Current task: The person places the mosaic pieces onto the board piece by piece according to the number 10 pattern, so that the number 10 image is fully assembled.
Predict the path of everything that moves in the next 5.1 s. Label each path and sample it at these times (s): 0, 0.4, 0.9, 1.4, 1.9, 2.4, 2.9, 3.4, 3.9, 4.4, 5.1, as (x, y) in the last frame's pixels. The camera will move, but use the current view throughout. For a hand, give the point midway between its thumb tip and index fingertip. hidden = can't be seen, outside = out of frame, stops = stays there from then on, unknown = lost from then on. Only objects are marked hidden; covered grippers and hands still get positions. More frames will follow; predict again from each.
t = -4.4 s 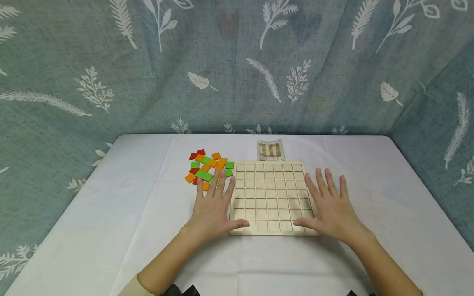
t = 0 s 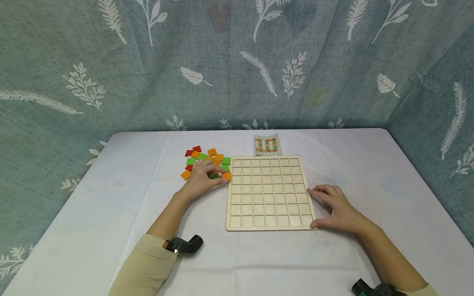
orange square mosaic tile: (227, 176) (235, 168) stops
green square mosaic tile: (225, 168) (225, 168) (225, 168) (225, 168) (225, 168) (224, 169) (235, 167) (245, 171) stops
left hand: (218, 177) (227, 169) (226, 169) (227, 170) (218, 167) (216, 169) (228, 167) (237, 169) (239, 169) (225, 170) (205, 176)

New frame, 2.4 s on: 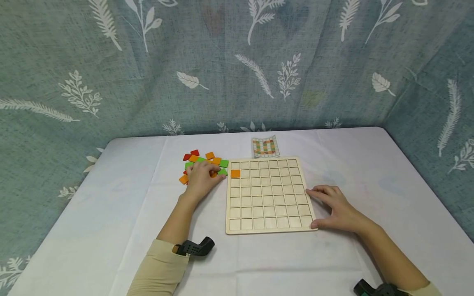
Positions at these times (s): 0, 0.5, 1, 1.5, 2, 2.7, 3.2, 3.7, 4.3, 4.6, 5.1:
green square mosaic tile: (222, 172) (233, 169) (243, 173) stops
green square mosaic tile: hidden hidden hidden hidden hidden (210, 180) (212, 184) (216, 189) (229, 187) (239, 187) (245, 189)
left hand: (214, 172) (226, 170) (235, 172) (237, 172) (223, 173) (203, 179) (202, 185) (206, 190) (219, 189) (228, 189) (235, 190)

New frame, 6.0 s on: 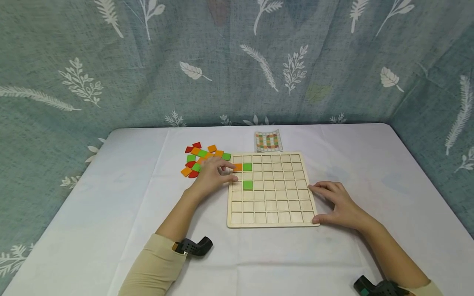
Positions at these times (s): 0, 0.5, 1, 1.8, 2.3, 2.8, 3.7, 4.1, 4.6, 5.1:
orange square mosaic tile: (215, 167) (215, 167) (216, 168) (224, 175) (233, 174) (241, 174) (248, 175) stops
left hand: (228, 173) (209, 166) (206, 168) (213, 177) (222, 176) (229, 175) (236, 175) (236, 176) (228, 169) (210, 169)

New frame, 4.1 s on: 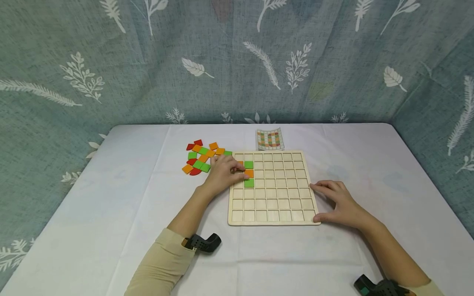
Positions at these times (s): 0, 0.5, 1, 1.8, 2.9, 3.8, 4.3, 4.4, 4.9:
green square mosaic tile: (205, 168) (205, 168) (205, 168) (209, 171) (236, 189) (247, 200) (250, 203) stops
left hand: (237, 174) (229, 167) (211, 167) (201, 171) (226, 190) (239, 202) (239, 204) (239, 204) (239, 200)

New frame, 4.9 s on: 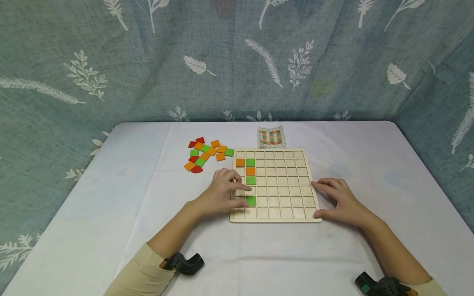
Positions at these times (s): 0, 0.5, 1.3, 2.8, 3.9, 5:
orange square mosaic tile: (221, 157) (221, 157) (221, 157) (226, 169) (249, 188) (250, 191)
left hand: (241, 198) (228, 179) (212, 157) (219, 170) (242, 189) (239, 177)

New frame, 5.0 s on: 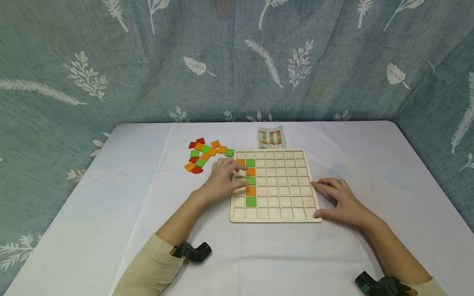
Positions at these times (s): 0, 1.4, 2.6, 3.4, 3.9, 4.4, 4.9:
orange square mosaic tile: (221, 150) (220, 156) (239, 193) (240, 200) stops
left hand: (239, 177) (215, 156) (233, 195) (235, 202) (233, 190) (214, 166) (206, 151)

